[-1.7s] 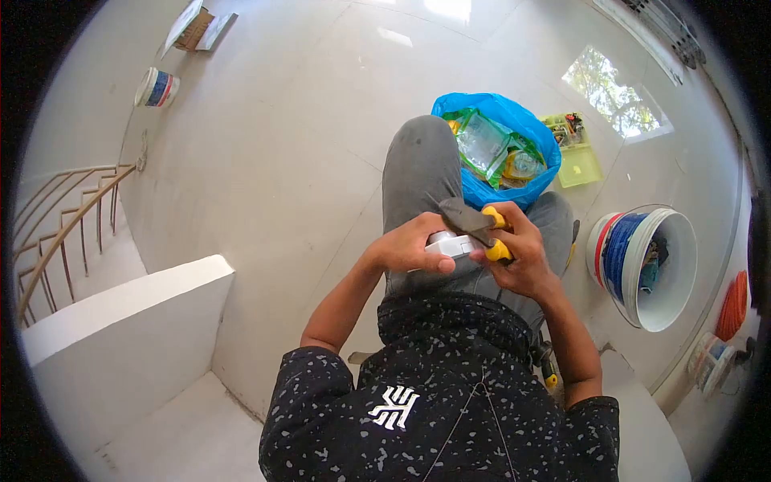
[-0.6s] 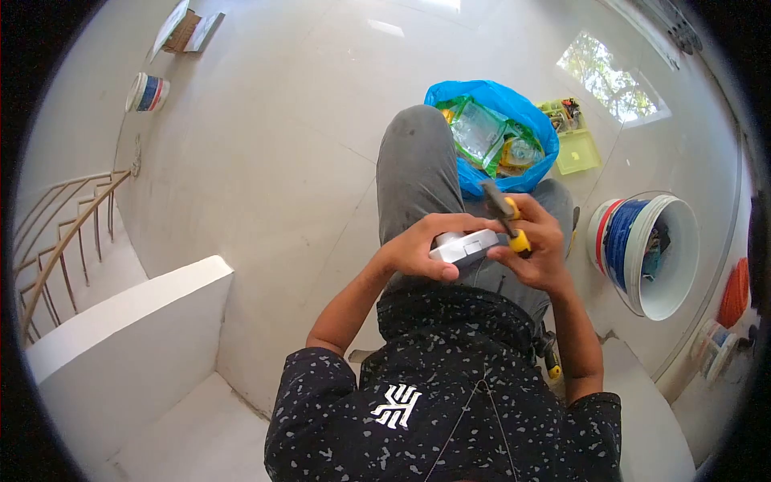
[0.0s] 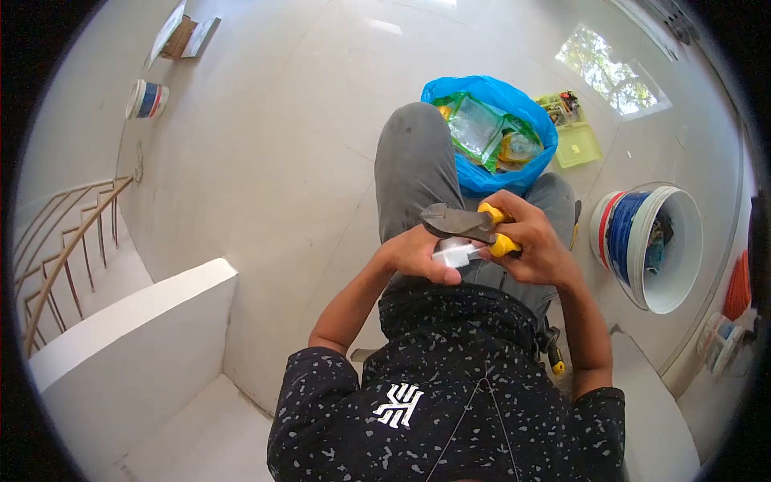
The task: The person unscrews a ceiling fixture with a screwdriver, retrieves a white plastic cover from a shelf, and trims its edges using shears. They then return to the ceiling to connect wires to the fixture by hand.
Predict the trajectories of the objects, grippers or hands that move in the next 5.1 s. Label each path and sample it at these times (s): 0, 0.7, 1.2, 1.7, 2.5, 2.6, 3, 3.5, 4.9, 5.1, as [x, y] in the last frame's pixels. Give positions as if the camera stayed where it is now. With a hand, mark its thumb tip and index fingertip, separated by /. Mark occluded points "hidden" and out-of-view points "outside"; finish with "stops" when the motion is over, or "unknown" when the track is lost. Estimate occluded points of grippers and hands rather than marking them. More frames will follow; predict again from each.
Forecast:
white square plastic cover: [458, 254] [459, 250] [440, 203] [417, 211] [440, 219] [447, 223] [457, 233] [468, 176] [431, 264] [441, 257]
yellow-handled cutting pliers: [478, 228] [488, 207] [539, 192] [516, 218] [528, 224] [535, 221] [488, 205] [511, 180] [474, 233] [485, 229]
left hand: [458, 285]/[479, 241] [454, 276]/[482, 241] [461, 247]/[450, 154] [380, 238]/[410, 146] [430, 270]/[439, 166] [454, 277]/[450, 160] [471, 275]/[472, 186] [477, 215]/[484, 184] [435, 237]/[456, 248] [436, 258]/[460, 225]
right hand: [484, 258]/[481, 233] [479, 246]/[488, 232] [513, 228]/[517, 210] [503, 250]/[502, 236] [509, 257]/[508, 241] [509, 253]/[511, 235] [483, 231]/[488, 209] [483, 208]/[491, 207] [466, 256]/[477, 240] [465, 253]/[475, 241]

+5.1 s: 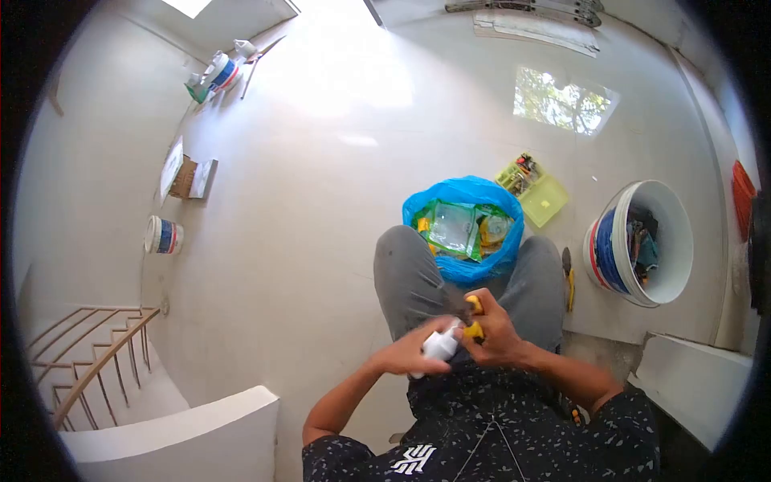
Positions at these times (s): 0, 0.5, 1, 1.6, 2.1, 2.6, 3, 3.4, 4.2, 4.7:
white square plastic cover: [440, 346] [435, 309] [446, 309] [450, 296] [451, 298] [437, 295] [452, 303] [446, 329] [452, 307] hidden
yellow-handled cutting pliers: [467, 313] [490, 272] [478, 282] [483, 267] [484, 257] [476, 266] [481, 268] [477, 282] [479, 271] hidden
left hand: [437, 348]/[449, 317] [440, 328]/[433, 282] [460, 332]/[440, 279] [442, 297]/[450, 277] [456, 319]/[446, 272] [434, 295]/[447, 298] [448, 326]/[443, 286] [437, 338]/[460, 332] [426, 313]/[451, 306] [459, 353]/[455, 306]
right hand: [457, 337]/[462, 325] [457, 304]/[465, 295] [463, 309]/[465, 300] [463, 293]/[475, 280] [470, 279]/[471, 280] [465, 283]/[470, 280] [468, 285]/[474, 280] [474, 299]/[473, 296] [469, 302]/[477, 296] [478, 292]/[481, 288]

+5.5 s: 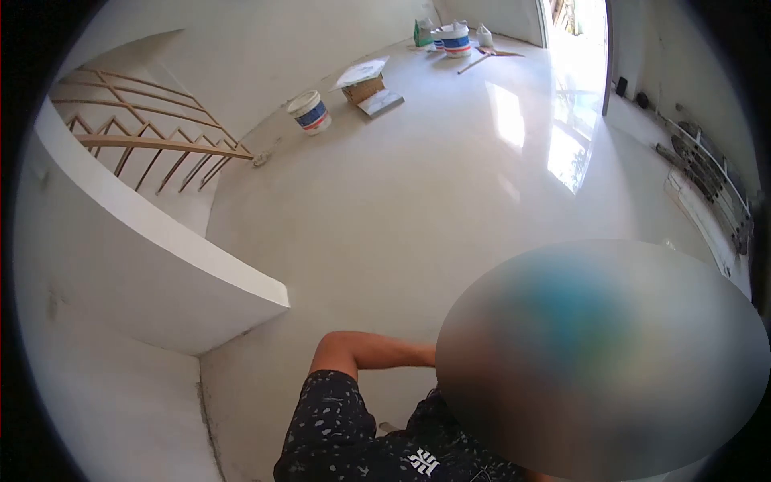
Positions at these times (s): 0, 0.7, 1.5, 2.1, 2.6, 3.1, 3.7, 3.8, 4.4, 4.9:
white square plastic cover: hidden [512, 356] [479, 383] [513, 340] [512, 339] [512, 320] [522, 332] [522, 336] [527, 348] [527, 348]
yellow-handled cutting pliers: hidden [542, 352] [654, 356] [547, 404] [531, 402] [553, 410] [545, 409] [535, 416] [531, 408] [530, 409]
left hand: [516, 368]/[533, 371] [508, 365]/[527, 333] [467, 408]/[499, 363] [526, 343]/[510, 323] [533, 334]/[514, 343] [519, 340]/[511, 288] [527, 334]/[527, 307] [528, 337]/[528, 316] [541, 345]/[532, 363] [541, 350]/[532, 357]
right hand: [526, 381]/[526, 375] [518, 364]/[525, 361] [629, 355]/[633, 358] [536, 426]/[543, 407] [525, 435]/[538, 409] [544, 417]/[545, 416] [520, 437]/[529, 423] [521, 435]/[528, 416] [528, 438]/[540, 413] [529, 440]/[538, 414]

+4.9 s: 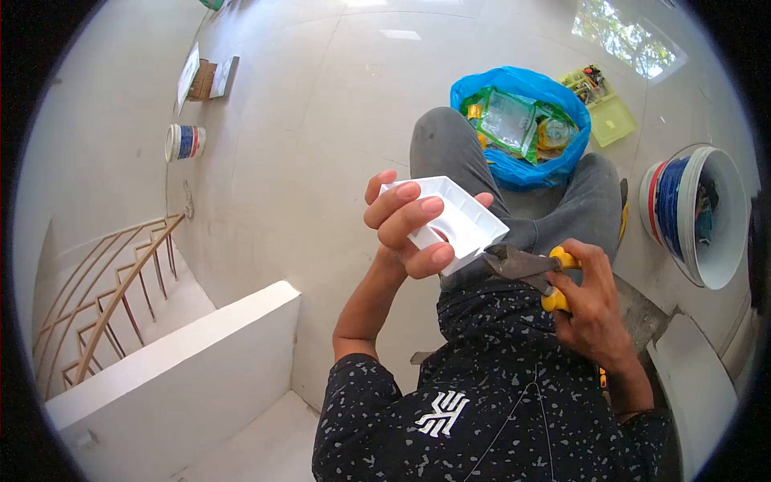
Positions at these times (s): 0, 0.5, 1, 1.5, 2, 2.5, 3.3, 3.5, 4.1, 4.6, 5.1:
white square plastic cover: [454, 223] [446, 220] [442, 217] [446, 217] [469, 228] [487, 251] [419, 225] [420, 224] [414, 224] [411, 221] [406, 221]
yellow-handled cutting pliers: [538, 269] [535, 267] [533, 266] [532, 269] [564, 210] [553, 192] [515, 263] [517, 265] [514, 268] [514, 270] [504, 260]
left hand: [489, 200]/[455, 247] [481, 198]/[445, 248] [478, 191]/[442, 246] [483, 200]/[437, 223] [493, 265]/[447, 169] [499, 295]/[481, 188] [454, 191]/[395, 237] [458, 194]/[399, 242] [456, 198]/[406, 253] [455, 196]/[403, 253] [437, 191]/[404, 251]
right hand: [560, 305]/[550, 273] [555, 304]/[548, 275] [551, 307]/[542, 272] [534, 305]/[537, 288] [521, 246]/[519, 227] [495, 234]/[501, 212] [548, 305]/[539, 273] [548, 308]/[538, 275] [545, 306]/[534, 276] [534, 308]/[533, 280] [528, 299]/[519, 269]

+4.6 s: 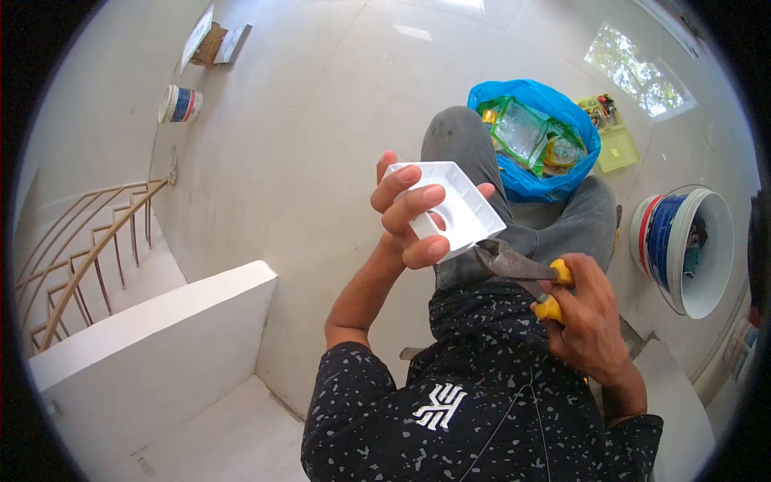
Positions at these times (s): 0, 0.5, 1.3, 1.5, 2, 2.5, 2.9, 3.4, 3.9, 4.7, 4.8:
white square plastic cover: [452, 210] [442, 209] [441, 207] [445, 213] [486, 232] [470, 165] hidden [60, 340] [57, 220] [178, 218] [177, 189]
yellow-handled cutting pliers: [530, 275] [519, 258] [536, 269] [544, 246] [609, 241] hidden hidden hidden hidden [122, 39] [125, 43]
left hand: [491, 192]/[453, 241] [470, 185]/[445, 239] [477, 196]/[431, 225] [483, 210]/[426, 199] [500, 249]/[489, 188] [487, 237]/[474, 123] unknown
right hand: [544, 313]/[549, 286] [537, 305]/[534, 274] [522, 309]/[521, 292] [541, 278]/[538, 252] [502, 252]/[506, 236] [539, 200]/[546, 189] unknown

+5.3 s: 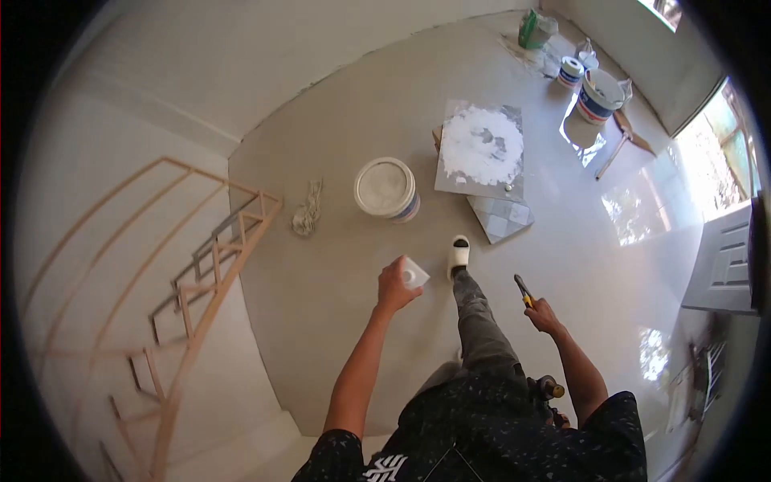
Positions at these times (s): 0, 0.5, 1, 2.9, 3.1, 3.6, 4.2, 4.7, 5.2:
white square plastic cover: [413, 276] [451, 142] [459, 134] [426, 135] stops
yellow-handled cutting pliers: [525, 294] [469, 158] [471, 150] [464, 160] stops
left hand: [420, 288]/[403, 256] [444, 185]/[448, 163] [448, 176]/[456, 156] [397, 109]/[409, 113] [389, 100]/[400, 102] [376, 80]/[386, 83] [434, 126]/[441, 132] [407, 106]/[419, 111] unknown
right hand: [524, 312]/[529, 314] [465, 192]/[470, 190] [461, 182]/[467, 179] [265, 185]/[266, 190] [267, 185]/[267, 188] [259, 169]/[258, 172] [131, 180]/[122, 183] [208, 210]/[208, 212] [143, 348]/[139, 364]

